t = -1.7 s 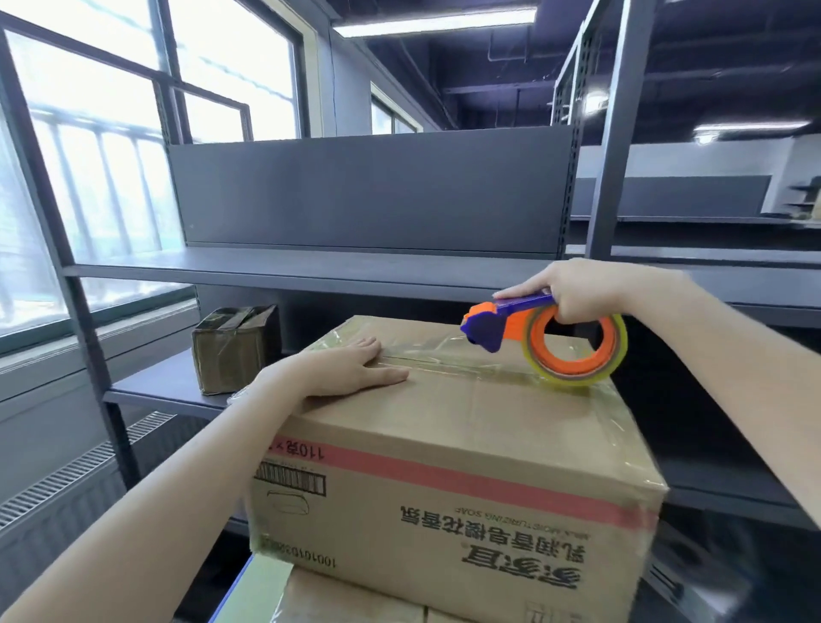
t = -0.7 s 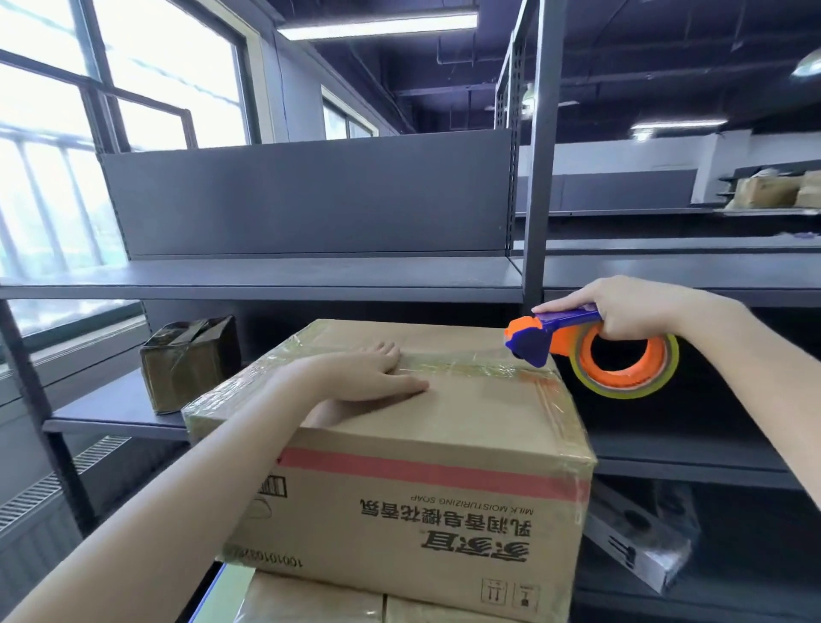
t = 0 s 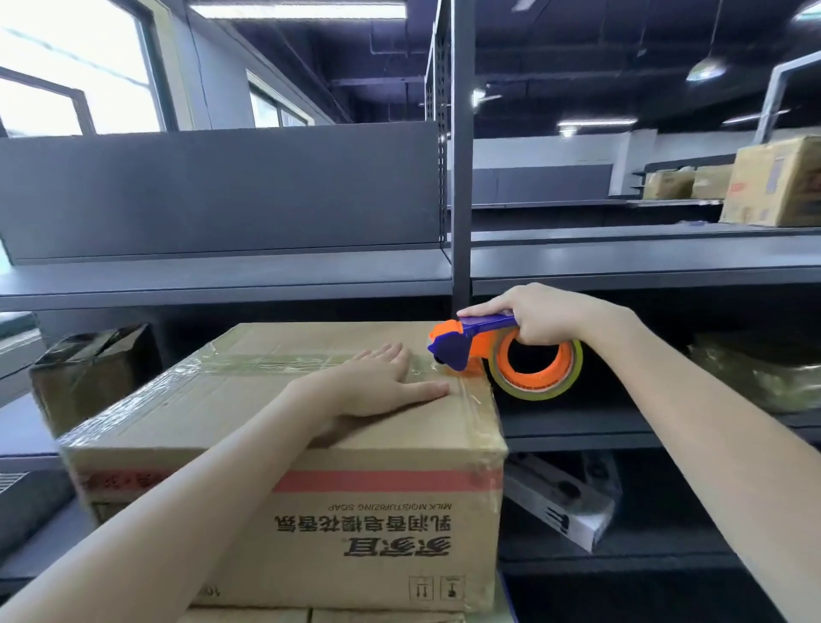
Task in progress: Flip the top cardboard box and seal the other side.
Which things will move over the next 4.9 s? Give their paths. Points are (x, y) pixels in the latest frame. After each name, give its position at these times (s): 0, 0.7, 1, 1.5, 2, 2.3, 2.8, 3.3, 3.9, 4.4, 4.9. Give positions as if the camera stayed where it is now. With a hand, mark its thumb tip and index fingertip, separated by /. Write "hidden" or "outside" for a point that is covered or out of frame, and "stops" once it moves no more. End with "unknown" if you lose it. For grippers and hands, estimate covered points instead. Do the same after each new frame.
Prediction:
orange and blue tape dispenser: (503, 349) (542, 365) (622, 388) (616, 393) (638, 394) (636, 409) (601, 425) (624, 452) (618, 444) (610, 449) (532, 422)
cardboard box with red stripe: (308, 452) (308, 452) (308, 452) (308, 452) (308, 452) (308, 452) (308, 452) (308, 452) (308, 452) (308, 452) (263, 454)
left hand: (445, 387)/(410, 345) (445, 393)/(427, 352) (463, 388)/(432, 353) (503, 387)/(498, 352) (505, 395)/(499, 355) (510, 392)/(504, 355) (512, 393)/(508, 360) (516, 396)/(495, 402) (518, 404)/(494, 413) (515, 396)/(494, 409) (456, 365)/(432, 372)
right hand: (518, 320)/(453, 308) (552, 329)/(484, 310) (616, 353)/(542, 330) (612, 363)/(542, 332) (636, 359)/(557, 328) (636, 369)/(552, 355) (591, 389)/(525, 380) (620, 417)/(557, 409) (615, 411)/(561, 375) (594, 435)/(591, 365) (539, 387)/(552, 347)

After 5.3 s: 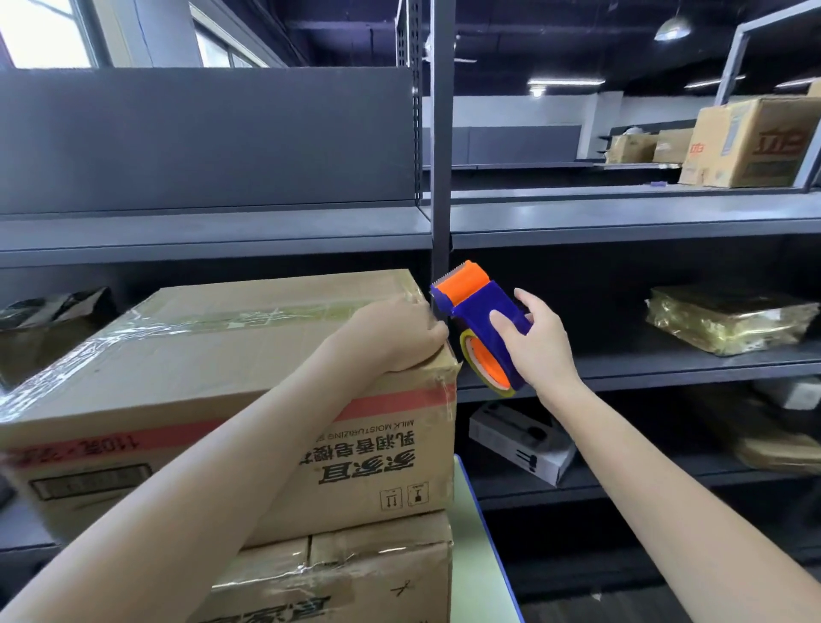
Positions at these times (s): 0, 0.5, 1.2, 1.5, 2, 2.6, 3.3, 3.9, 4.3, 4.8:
orange and blue tape dispenser: (482, 324) (528, 412) (485, 568) (507, 607) outside (493, 608) stops
cardboard box with red stripe: (237, 401) (266, 401) (266, 401) (266, 401) (266, 401) (266, 401) (284, 399) (297, 402) (300, 399) (259, 404)
left hand: (441, 313)/(424, 323) (525, 359)/(494, 387) outside (477, 608)/(480, 595) (484, 594)/(495, 550) (314, 323)/(321, 320) (189, 367)/(164, 387) (142, 359)/(165, 351) (145, 363)/(161, 352) (250, 410)/(238, 355)
right hand: (495, 305)/(517, 281) (514, 389)/(520, 378) (491, 589)/(494, 561) (474, 618)/(476, 609) (495, 564)/(488, 542) (410, 286)/(390, 278) (260, 409)/(256, 354) outside/(97, 433) (106, 511)/(133, 429) (364, 401)/(341, 360)

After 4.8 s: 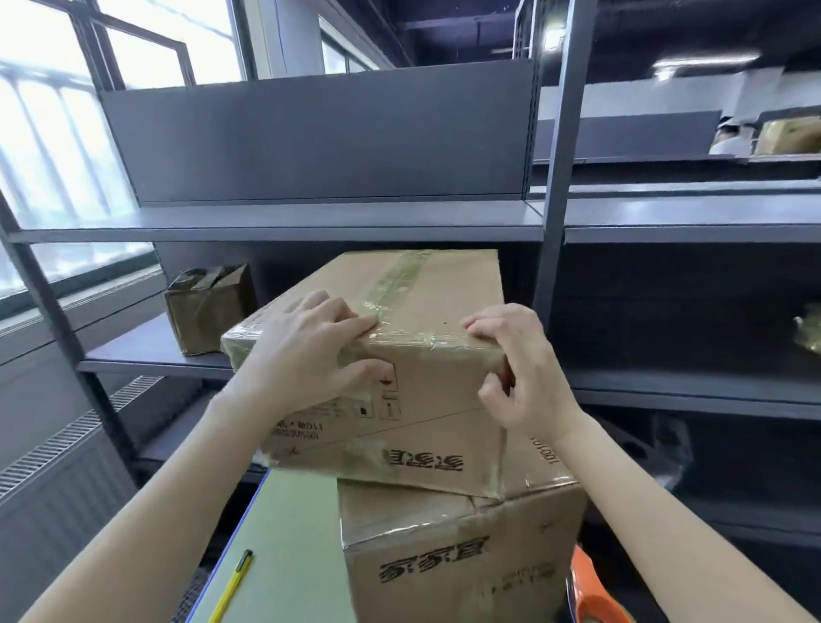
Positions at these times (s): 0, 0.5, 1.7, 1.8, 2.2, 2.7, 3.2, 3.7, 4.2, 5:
orange and blue tape dispenser: (593, 593) (593, 593) (593, 593) (610, 610) (599, 597) (611, 588) (670, 370) (518, 203) (387, 234) (383, 246)
cardboard box with red stripe: (382, 366) (407, 360) (423, 364) stops
left hand: (393, 363)/(376, 319) (463, 354)/(441, 328) (567, 536)/(586, 529) (557, 529)/(590, 524) (558, 530)/(581, 528) (583, 532)/(590, 532) (648, 409)/(652, 395) (440, 137)/(436, 134) (347, 223)/(358, 226) (277, 208)/(288, 236)
right hand: (487, 371)/(468, 331) (524, 335)/(503, 320) (612, 557)/(618, 544) (595, 585)/(602, 576) outside/(578, 584) (590, 603)/(598, 604) (643, 414)/(633, 401) (539, 269)/(521, 255) (421, 286)/(421, 255) (413, 249)/(401, 209)

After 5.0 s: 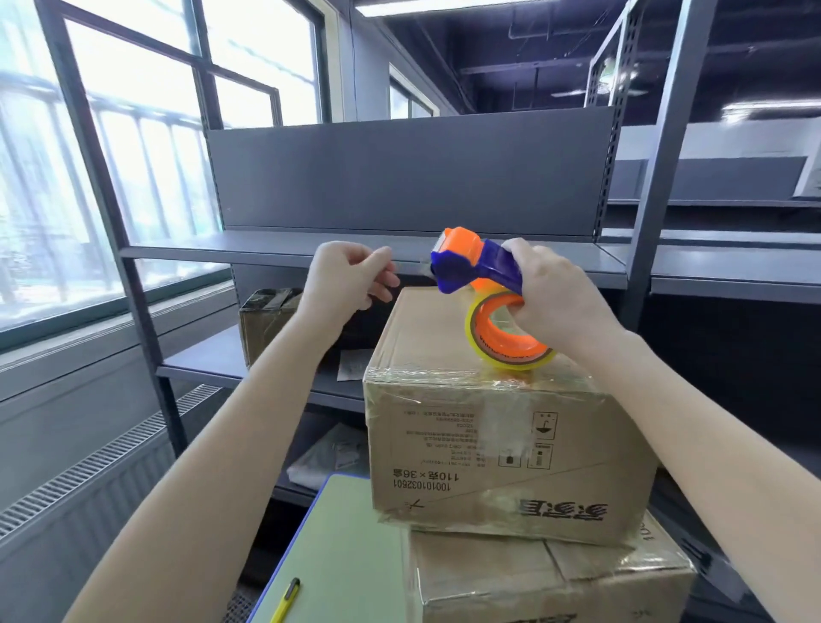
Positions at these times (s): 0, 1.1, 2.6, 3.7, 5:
orange and blue tape dispenser: (494, 293) (467, 290) (527, 334) (525, 337) (554, 333)
left hand: (385, 248)/(394, 275) (385, 287)/(387, 308) (343, 370)/(329, 389) (450, 413)/(421, 360) (418, 390)/(412, 357)
right hand: (512, 295)/(502, 255) (484, 272)/(443, 225) (533, 300)/(466, 282) (527, 307)/(465, 290) (565, 293)/(490, 291)

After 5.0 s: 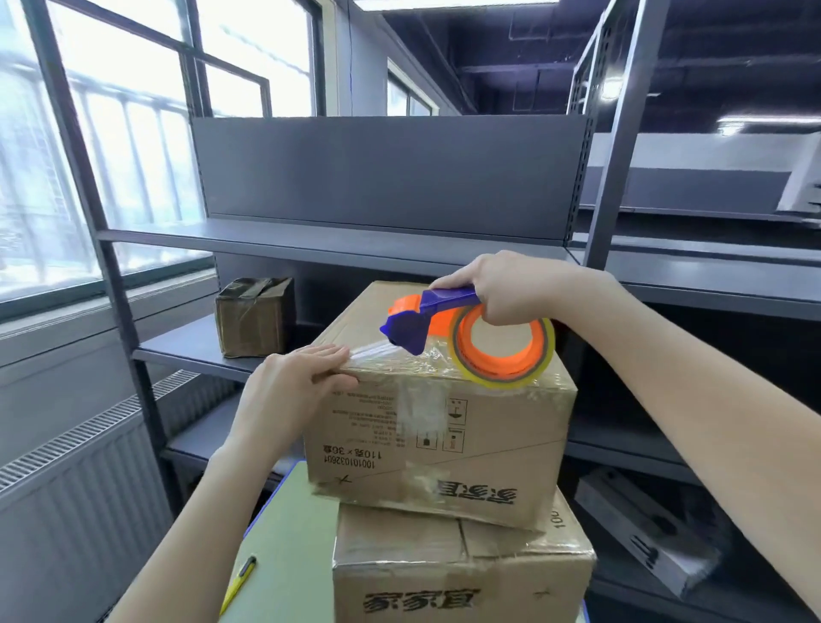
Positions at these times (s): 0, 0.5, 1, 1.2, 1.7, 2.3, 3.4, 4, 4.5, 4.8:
orange and blue tape dispenser: (468, 329) (521, 335) (513, 338) (515, 338) (532, 342) (735, 378) (722, 413) (714, 427) (647, 453) (669, 500)
left hand: (351, 378)/(349, 347) (447, 385)/(413, 372) (475, 407)/(430, 381) (457, 397)/(429, 372) (468, 400)/(431, 357) (490, 389)/(443, 372) (573, 426)/(584, 394) (599, 404)/(591, 407) (584, 420)/(578, 426) (578, 413)/(572, 424)
right hand: (486, 293)/(422, 288) (530, 308)/(463, 295) (515, 313)/(454, 305) (527, 302)/(460, 299) (549, 304)/(484, 295) (733, 352)/(653, 331) (748, 381)/(654, 354) (730, 400)/(653, 358) (666, 432)/(597, 387) (681, 457)/(611, 439)

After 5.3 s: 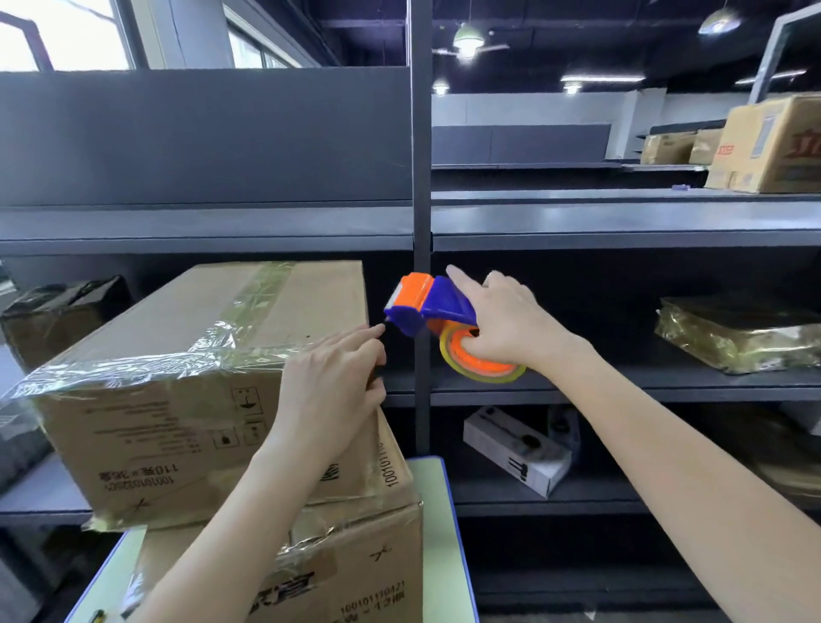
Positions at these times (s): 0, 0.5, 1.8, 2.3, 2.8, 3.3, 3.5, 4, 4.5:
orange and blue tape dispenser: (452, 321) (309, 268) (311, 295) stops
left hand: (371, 396)/(377, 378) (322, 365)/(321, 353) (329, 382)/(337, 338) (283, 356)/(286, 342) (119, 377)/(136, 367) (25, 390)/outside (2, 399)/(6, 433) outside/(20, 425) outside/(21, 395)
right hand: (453, 328)/(446, 260) (321, 282)/(325, 219) (351, 359)/(339, 330) (318, 367)/(291, 346) (171, 379)/(173, 368) (71, 390)/(33, 381) (8, 381)/(14, 381) (16, 389)/(20, 392) (16, 387)/(15, 391)

